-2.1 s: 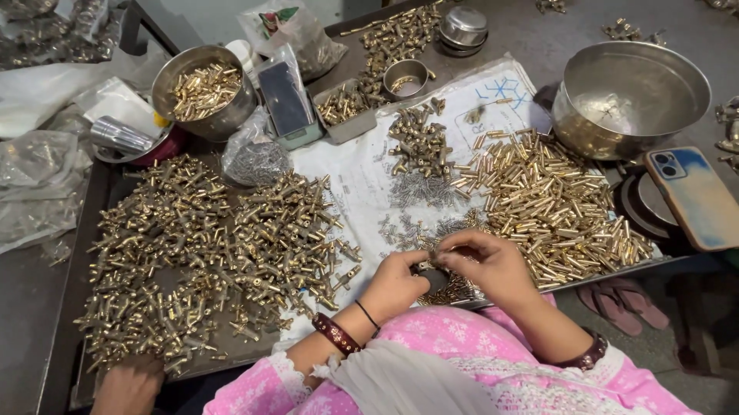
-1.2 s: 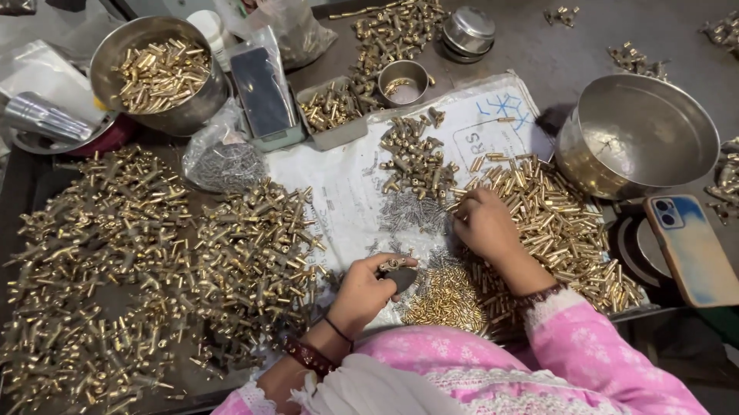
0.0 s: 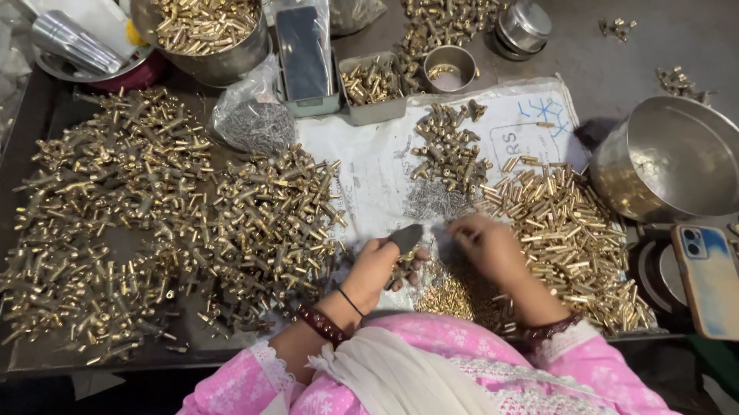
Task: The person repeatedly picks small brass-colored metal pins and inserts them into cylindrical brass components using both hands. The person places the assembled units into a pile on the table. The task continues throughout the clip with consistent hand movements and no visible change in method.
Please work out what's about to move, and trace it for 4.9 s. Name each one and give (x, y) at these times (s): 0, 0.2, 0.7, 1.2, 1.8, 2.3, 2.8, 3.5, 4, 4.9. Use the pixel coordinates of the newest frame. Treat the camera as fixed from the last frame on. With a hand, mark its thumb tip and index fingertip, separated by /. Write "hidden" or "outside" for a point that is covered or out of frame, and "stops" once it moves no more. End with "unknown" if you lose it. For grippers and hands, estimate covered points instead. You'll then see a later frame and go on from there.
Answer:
handful of brass fittings: (405, 266) (402, 259) (400, 268) (402, 266) (402, 267) (402, 265) (403, 240) (420, 268) (414, 259) (418, 264)
left hand: (415, 237)/(429, 256) (399, 230)/(415, 252) (393, 235)/(414, 251) (398, 248)/(415, 249) (407, 248)/(423, 253) (396, 254)/(409, 241) (412, 251)/(421, 246) (420, 284)/(432, 266) (418, 271)/(431, 261) (416, 282)/(433, 272)
right hand: (455, 239)/(449, 232) (439, 243)/(433, 232) (441, 242)/(435, 235) (421, 258)/(420, 248) (482, 197)/(486, 187) (502, 226)/(503, 216) (483, 238)/(484, 228) (445, 263)/(440, 255) (497, 211)/(489, 198) (445, 259)/(435, 250)

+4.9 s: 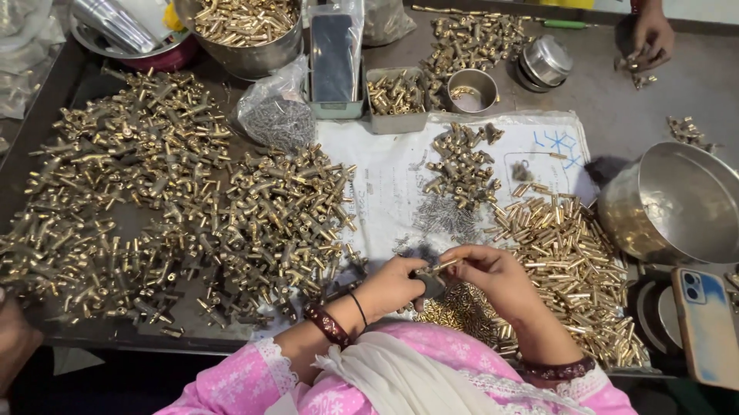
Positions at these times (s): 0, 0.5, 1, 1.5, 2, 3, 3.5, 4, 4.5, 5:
handful of brass fittings: (426, 271) (436, 273) (418, 294) (412, 280) (407, 267) (402, 293) hidden hidden hidden hidden
handful of brass fittings: hidden hidden hidden hidden hidden hidden hidden (416, 252) (407, 244) (413, 273)
left hand: (423, 289)/(439, 280) (434, 293)/(453, 285) (437, 275)/(446, 287) (421, 252)/(432, 271) (407, 244)/(425, 259) (405, 264)/(418, 272) (314, 217)/(305, 194) (425, 263)/(438, 253) (410, 257)/(426, 245) (422, 281)/(436, 276)
right hand: (455, 268)/(446, 259) (453, 262)/(446, 264) (448, 283)/(444, 267) (452, 257)/(449, 248) (460, 248)/(461, 242) (425, 290)/(428, 281) (464, 255)/(462, 243) (505, 202)/(507, 189) (493, 241)/(490, 229) (501, 215)/(499, 207)

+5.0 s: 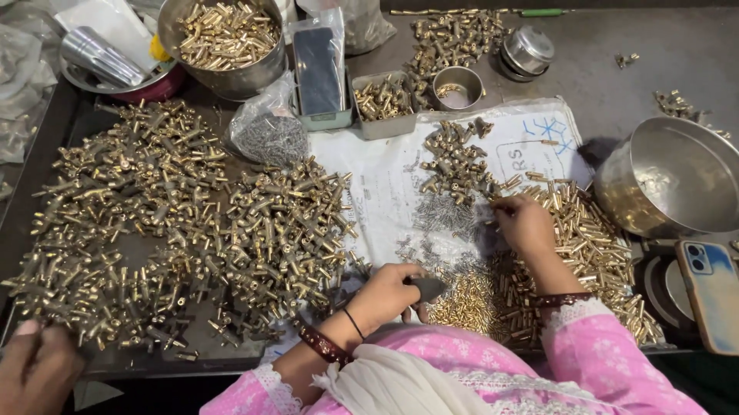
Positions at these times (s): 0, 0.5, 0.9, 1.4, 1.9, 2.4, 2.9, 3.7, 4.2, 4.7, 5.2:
handful of brass fittings: (412, 282) (413, 265) (416, 263) (414, 262) (414, 258) (424, 271) (408, 277) (407, 263) (410, 265) (410, 267) (411, 256)
left hand: (422, 290)/(435, 283) (413, 282)/(423, 266) (418, 281)/(433, 262) (414, 280)/(427, 265) (415, 274)/(428, 257) (418, 293)/(437, 279) (412, 256)/(423, 274) (402, 243)/(418, 262) (405, 250)/(419, 252) (407, 245)/(422, 256) (411, 270)/(423, 255)
right hand: (497, 216)/(494, 207) (487, 214)/(494, 202) (436, 258)/(432, 249) (503, 210)/(505, 201) (477, 225)/(471, 218) (444, 261)/(436, 252) (479, 238)/(474, 231) (435, 256)/(428, 244) (425, 257)/(426, 247) (434, 253)/(433, 246) (472, 213)/(473, 210)

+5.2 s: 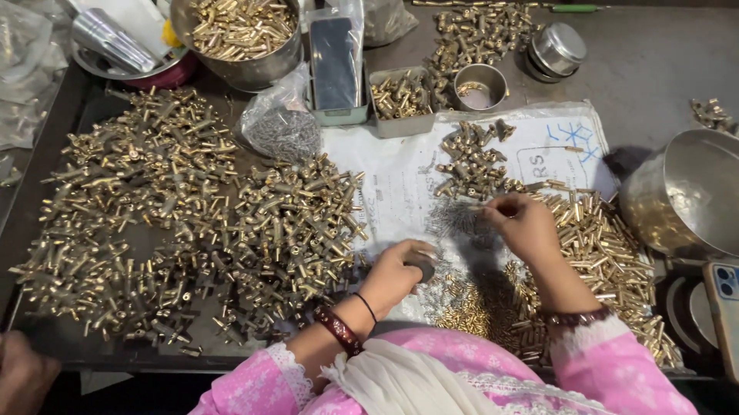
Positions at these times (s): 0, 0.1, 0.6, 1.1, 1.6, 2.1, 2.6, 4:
handful of brass fittings: (423, 256) (416, 248) (422, 257) (432, 262) (440, 272) (440, 285) (419, 250) (443, 261)
left hand: (422, 270)/(436, 256) (425, 269)/(428, 237) (432, 269)/(440, 256) (432, 276)/(438, 265) (441, 293)/(449, 269) (448, 301)/(457, 284) (426, 270)/(445, 249) (450, 278)/(465, 266)
right hand: (488, 214)/(489, 210) (473, 220)/(469, 214) (491, 243)/(489, 234) (471, 259)/(467, 249) (461, 276)/(457, 262) (464, 298)/(450, 285) (531, 280)/(523, 269) (523, 244)/(522, 235)

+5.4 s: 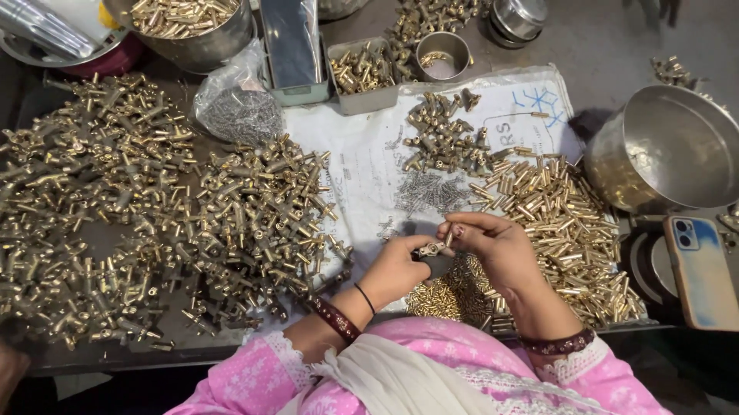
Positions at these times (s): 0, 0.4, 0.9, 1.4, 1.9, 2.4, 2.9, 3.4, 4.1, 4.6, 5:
handful of brass fittings: (431, 249) (441, 250) (437, 243) (415, 275) (415, 268) (404, 253) (414, 262) (417, 267) (422, 266) (398, 227) (409, 227)
left hand: (436, 265)/(450, 252) (434, 275)/(449, 266) (434, 264)/(454, 250) (431, 248)/(438, 261) (418, 249)/(431, 255) (400, 233)/(420, 249) (410, 236)/(425, 243) (427, 245)/(431, 265) (426, 254)/(439, 250) (407, 236)/(417, 219) (409, 243)/(426, 226)
right hand: (457, 231)/(449, 220) (460, 237)/(448, 226) (462, 220)/(455, 213) (438, 256)/(430, 231) (453, 240)/(449, 232) (438, 247)/(440, 236) (430, 257)/(431, 245) (491, 169)/(497, 150) (498, 181)/(499, 171) (458, 229)/(453, 214) (449, 227)/(450, 219)

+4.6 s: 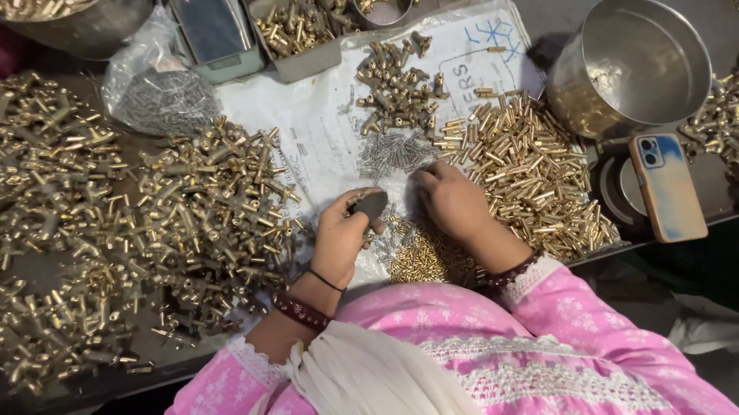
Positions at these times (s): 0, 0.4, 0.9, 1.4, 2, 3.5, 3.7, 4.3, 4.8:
handful of brass fittings: (358, 203) (370, 200) (365, 210) (379, 210) (379, 214) (371, 210) (366, 208) (369, 209) (384, 230)
left hand: (368, 211)/(377, 190) (373, 217)/(388, 196) (375, 217)/(389, 206) (383, 230)/(392, 207) (387, 231)/(395, 215) (382, 228)/(391, 202) (369, 225)/(380, 197) (380, 219)/(388, 206) (391, 248)/(405, 227)
right hand: (423, 193)/(415, 177) (413, 192)/(413, 182) (415, 186)/(414, 176) (414, 220)/(412, 212) (409, 218)/(401, 207) (462, 147)/(455, 141) (501, 128)/(504, 121) (460, 142)/(458, 130) (407, 218)/(400, 209)

